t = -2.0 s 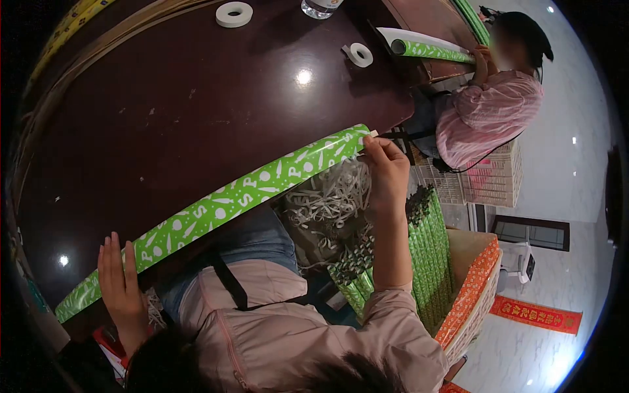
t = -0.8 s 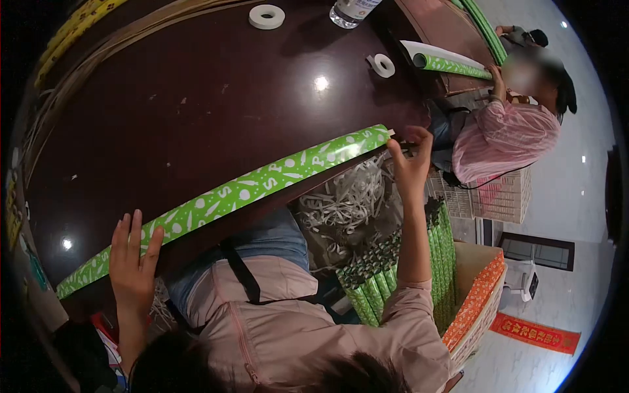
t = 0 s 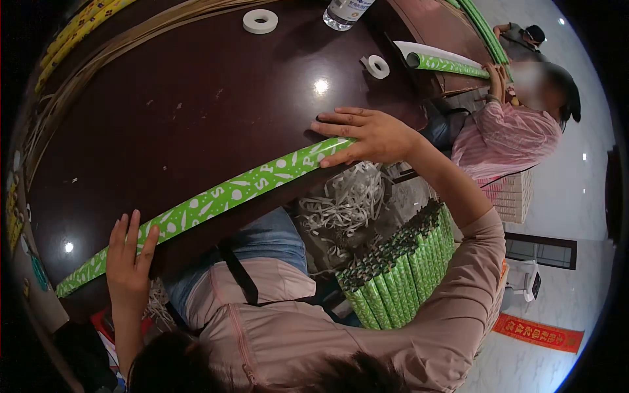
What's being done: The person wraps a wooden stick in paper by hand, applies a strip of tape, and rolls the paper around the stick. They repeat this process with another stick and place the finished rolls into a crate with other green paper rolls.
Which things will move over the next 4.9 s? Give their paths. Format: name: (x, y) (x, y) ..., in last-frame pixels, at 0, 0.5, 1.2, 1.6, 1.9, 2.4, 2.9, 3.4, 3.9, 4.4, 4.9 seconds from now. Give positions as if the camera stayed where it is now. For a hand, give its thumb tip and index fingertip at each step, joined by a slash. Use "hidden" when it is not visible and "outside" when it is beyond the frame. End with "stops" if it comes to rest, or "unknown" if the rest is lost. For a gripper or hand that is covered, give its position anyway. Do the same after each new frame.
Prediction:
green patterned paper roll with stick inside: (225, 196) (215, 200) (215, 197) (217, 189) (221, 193) (224, 191) (210, 198) (189, 210) (185, 210) (194, 206) (209, 197)
left hand: (137, 248)/(151, 224) (136, 247)/(150, 224) (133, 246)/(150, 222) (126, 242)/(148, 213) (124, 254)/(148, 222) (125, 252)/(146, 220) (129, 250)/(147, 221) (133, 250)/(149, 221) (136, 250)/(153, 223) (136, 246)/(152, 222) (130, 249)/(150, 222)
right hand: (346, 166)/(317, 165) (320, 171)/(288, 171) (346, 158)/(316, 161) (378, 148)/(355, 144) (403, 141)/(404, 109) (368, 138)/(362, 124) (385, 117)/(378, 94) (275, 188)/(235, 189) (284, 187)/(241, 197) (309, 192)/(269, 186) (290, 175)/(275, 142)

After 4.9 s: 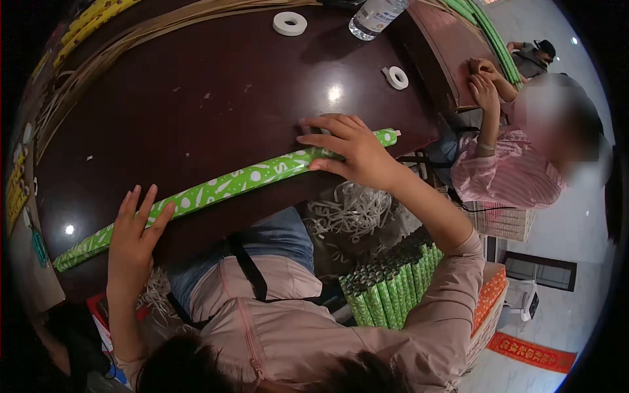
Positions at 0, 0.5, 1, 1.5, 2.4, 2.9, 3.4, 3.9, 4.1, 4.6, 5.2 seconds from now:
green patterned paper roll with stick inside: (233, 183) (244, 179) (248, 178) (248, 176) (206, 192) (192, 198) (188, 197) (195, 194) (198, 194) (214, 192) (216, 189)
left hand: (142, 228)/(168, 202) (138, 228)/(165, 204) (137, 230)/(164, 204) (136, 230)/(164, 204) (141, 227)/(170, 201) (147, 229)/(158, 194) (224, 160)/(204, 135) (239, 163)/(211, 133) (240, 165)/(211, 134) (240, 167)/(215, 132) (242, 169)/(216, 134)
right hand: (313, 169)/(302, 136) (327, 175)/(316, 139) (330, 166)/(317, 142) (382, 144)/(376, 116) (320, 165)/(302, 122) (258, 194)/(219, 195) (263, 198)/(216, 150) (260, 202)/(221, 129) (251, 183)/(221, 131) (338, 154)/(340, 100) (394, 115)/(398, 81)

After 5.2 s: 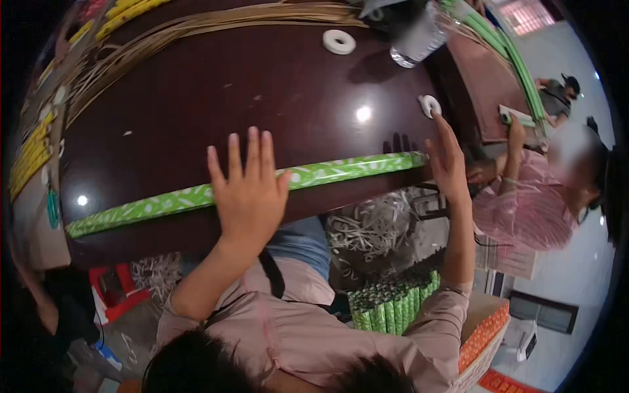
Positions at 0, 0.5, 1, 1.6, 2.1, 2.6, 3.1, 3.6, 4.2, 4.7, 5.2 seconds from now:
green patterned paper roll with stick inside: (255, 187) (212, 193) (219, 197) (219, 196) (215, 197) (217, 196) (216, 196) (220, 197) (238, 188) (248, 185) (264, 181)
left hand: (283, 172)/(264, 135) (231, 207)/(229, 171) (187, 217)/(195, 190) (189, 220)/(202, 199) (192, 206)/(184, 167) (202, 185)/(185, 153) (208, 198)/(188, 156) (188, 213)/(191, 167) (195, 200)/(182, 154) stops
right hand: (427, 143)/(434, 111) (304, 189)/(278, 159) (310, 187)/(286, 161) (266, 197)/(221, 205) (254, 206)/(210, 207) (209, 207)/(216, 154) (251, 195)/(259, 141) (276, 192)/(284, 138) (293, 183)/(316, 128) (367, 162)/(395, 120) (448, 153)/(457, 144)

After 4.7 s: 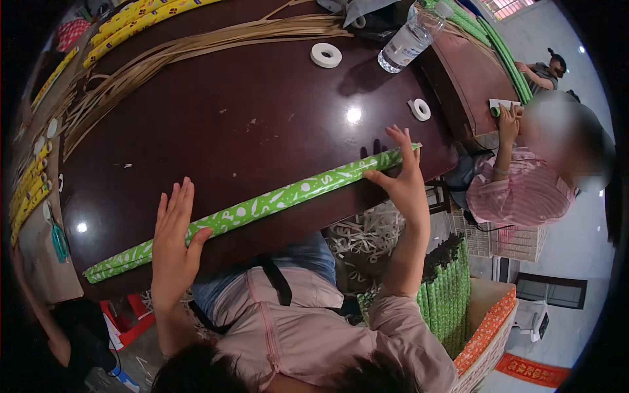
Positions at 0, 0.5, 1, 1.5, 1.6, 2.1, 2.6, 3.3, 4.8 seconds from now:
green patterned paper roll with stick inside: (255, 208) (270, 202) (220, 223) (221, 229) (232, 226) (243, 225) (233, 229) (215, 233) (219, 231)
left hand: (205, 225)/(190, 182) (204, 226)/(191, 182) (204, 229)/(197, 190) (187, 259)/(177, 229) (183, 260)/(175, 233) (203, 251)/(203, 233) (164, 267)/(163, 250) (175, 257)/(154, 229) (148, 249)/(123, 226)
right hand: (365, 173)/(388, 130) (441, 153)/(449, 143) (282, 226)/(256, 186) (293, 211)/(266, 190) (307, 209)/(284, 186) (251, 240)/(213, 229) (252, 235)/(215, 230) (213, 259)/(179, 253) (214, 244)/(172, 250)

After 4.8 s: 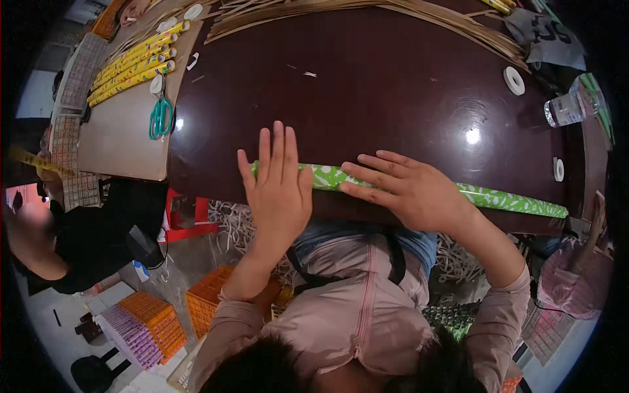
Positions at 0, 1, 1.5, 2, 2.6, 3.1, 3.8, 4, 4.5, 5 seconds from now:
green patterned paper roll with stick inside: (409, 188) (414, 185) (418, 187) (414, 186) (426, 188) (426, 189) (427, 191) (428, 190) (439, 191) (448, 193)
left hand: (304, 167)/(287, 130) (290, 164)/(271, 131) (301, 151)/(281, 112) (340, 160)/(313, 119) (361, 181)/(320, 123) (356, 182)/(317, 125) (350, 183)/(320, 126) (351, 182)/(322, 125) stops
right hand: (388, 198)/(344, 182) (380, 219)/(358, 150) (387, 213)/(365, 141) (368, 173)/(395, 124) (420, 193)/(444, 154) (416, 198)/(440, 159) (414, 199)/(443, 157) (426, 208)/(456, 163) (467, 202)/(504, 169) (555, 227)/(571, 222)

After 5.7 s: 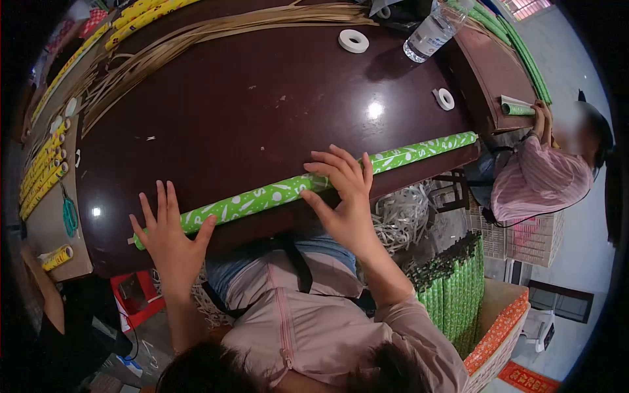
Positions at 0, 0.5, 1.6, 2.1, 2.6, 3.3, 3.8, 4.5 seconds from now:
green patterned paper roll with stick inside: (307, 184) (296, 186) (256, 195) (347, 170) (377, 158) (380, 158) (376, 151) (384, 157)
right hand: (307, 194)/(309, 168) (309, 191)/(312, 157) (257, 199)/(258, 165) (258, 198)/(268, 161) (291, 211)/(294, 172) (416, 158)/(417, 135) (443, 187)/(464, 169) (447, 225)/(457, 208)

